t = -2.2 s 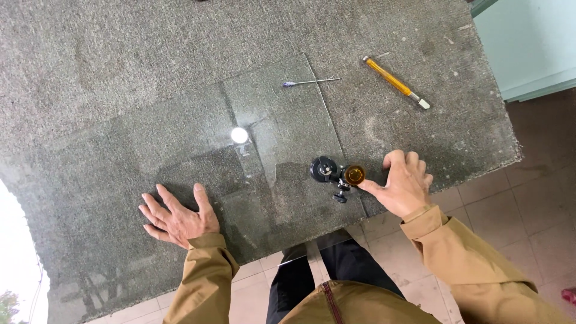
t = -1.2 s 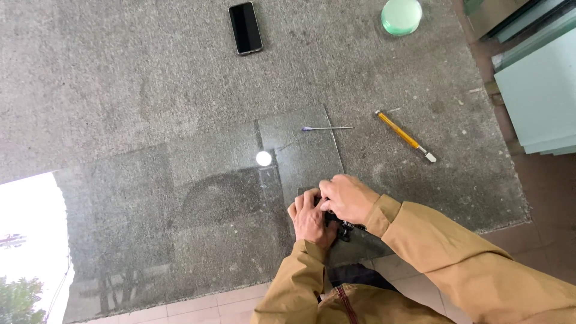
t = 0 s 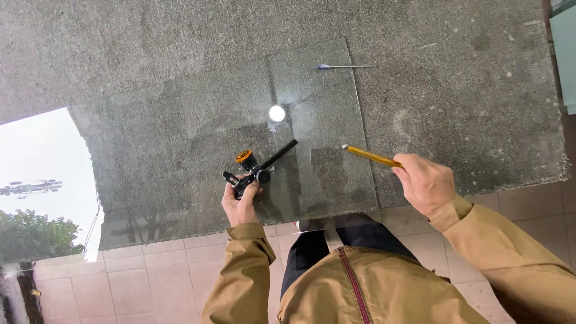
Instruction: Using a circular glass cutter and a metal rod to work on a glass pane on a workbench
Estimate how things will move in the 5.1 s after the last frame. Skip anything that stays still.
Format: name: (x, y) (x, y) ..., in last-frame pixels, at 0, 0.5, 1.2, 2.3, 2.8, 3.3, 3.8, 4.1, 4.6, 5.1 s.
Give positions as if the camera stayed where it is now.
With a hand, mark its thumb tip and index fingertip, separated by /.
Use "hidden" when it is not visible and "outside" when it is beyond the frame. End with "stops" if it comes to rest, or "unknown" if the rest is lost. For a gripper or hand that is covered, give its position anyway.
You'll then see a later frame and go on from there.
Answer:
black circular glass cutter with amber knob: (255, 173) (260, 170) (318, 176) (370, 200) (372, 198) (373, 195) (373, 192) (360, 187) (363, 182) (361, 181)
yellow-handled glass cutter: (383, 160) (433, 126) (435, 108) stops
left hand: (257, 182)/(245, 179) (263, 176)/(255, 179) (313, 189)/(305, 174) (346, 223)/(332, 190) (359, 211)/(347, 185) (364, 209)/(344, 184) (357, 207)/(347, 183) (345, 209)/(339, 189) (354, 208)/(341, 189) (347, 204)/(341, 191)
right hand: (396, 170)/(395, 163) (436, 136)/(441, 133) (360, 172)/(354, 152) (416, 192)/(414, 190) (419, 186)/(416, 186) (416, 178)/(416, 174) (412, 167)/(413, 159) (375, 138)/(370, 130) (362, 133)/(356, 125) (361, 137)/(354, 127)

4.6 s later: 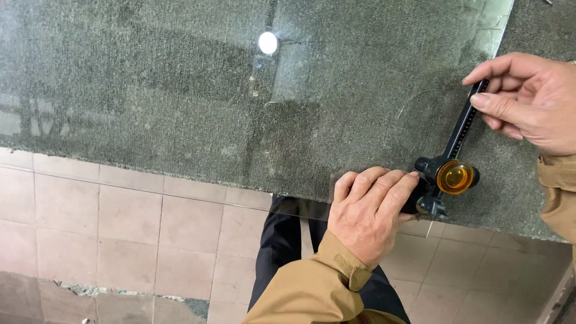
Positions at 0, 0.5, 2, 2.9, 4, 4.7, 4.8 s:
black circular glass cutter with amber knob: (445, 176) (443, 174) (430, 214) (431, 220) (438, 174) (439, 210) (438, 210)
left hand: (417, 210)/(414, 175) (417, 203)/(414, 178) (409, 186)/(413, 169) (432, 193)/(424, 168) (426, 197)/(419, 173) (432, 199)/(425, 169) (430, 199)/(423, 169)
right hand: (471, 100)/(466, 82) (464, 104)/(457, 84) (482, 224)/(481, 219) (482, 244)/(481, 237) (455, 86)/(449, 79) (492, 223)/(490, 224) (491, 222)/(489, 225)

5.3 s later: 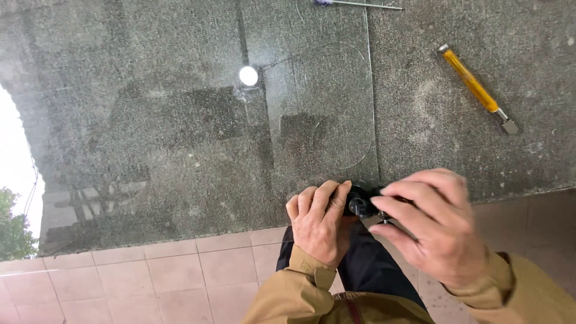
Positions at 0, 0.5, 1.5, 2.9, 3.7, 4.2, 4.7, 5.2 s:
black circular glass cutter with amber knob: (371, 203) (360, 203) (385, 199) stops
thin metal rod with purple swab tip: (358, 5) (358, 5) (357, 16) (328, 241) (404, 174) (433, 161) (345, 50) (343, 51)
left hand: (353, 209)/(348, 181) (357, 213)/(348, 182) (226, 137)/(165, 120) (236, 143)/(170, 115) (235, 141)/(167, 115) (233, 140)/(162, 114) stops
right hand: (371, 227)/(380, 199) (354, 199)/(376, 205) (377, 20)/(384, 22) (335, 262)/(333, 251) (435, 178)/(426, 181) (456, 160)/(462, 175) (386, 63)/(385, 51) (427, 195)/(430, 192)

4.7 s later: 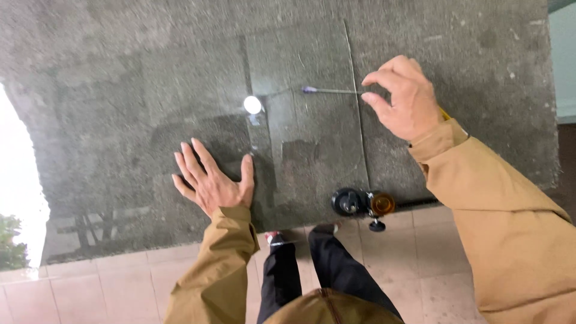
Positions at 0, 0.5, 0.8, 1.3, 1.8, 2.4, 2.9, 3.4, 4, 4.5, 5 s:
black circular glass cutter with amber knob: (373, 203) (372, 207) (370, 206) (341, 234) (325, 221) (324, 232) (326, 209) (356, 183) (380, 193) (377, 205) (374, 209)
left hand: (249, 160)/(196, 142) (248, 157)/(193, 142) (249, 157)/(194, 143) (250, 157)/(196, 141) (217, 173)/(173, 154) (207, 165)/(157, 152) (208, 164)/(156, 151) stops
right hand: (369, 100)/(368, 91) (408, 204)/(410, 201) (403, 205)/(407, 200) (335, 259)/(335, 269) (331, 237)/(341, 235) (316, 227)/(297, 201) (307, 202)/(310, 175) (354, 161)/(378, 145) (400, 191)/(431, 168) (395, 214)/(428, 199) (389, 220)/(424, 209)

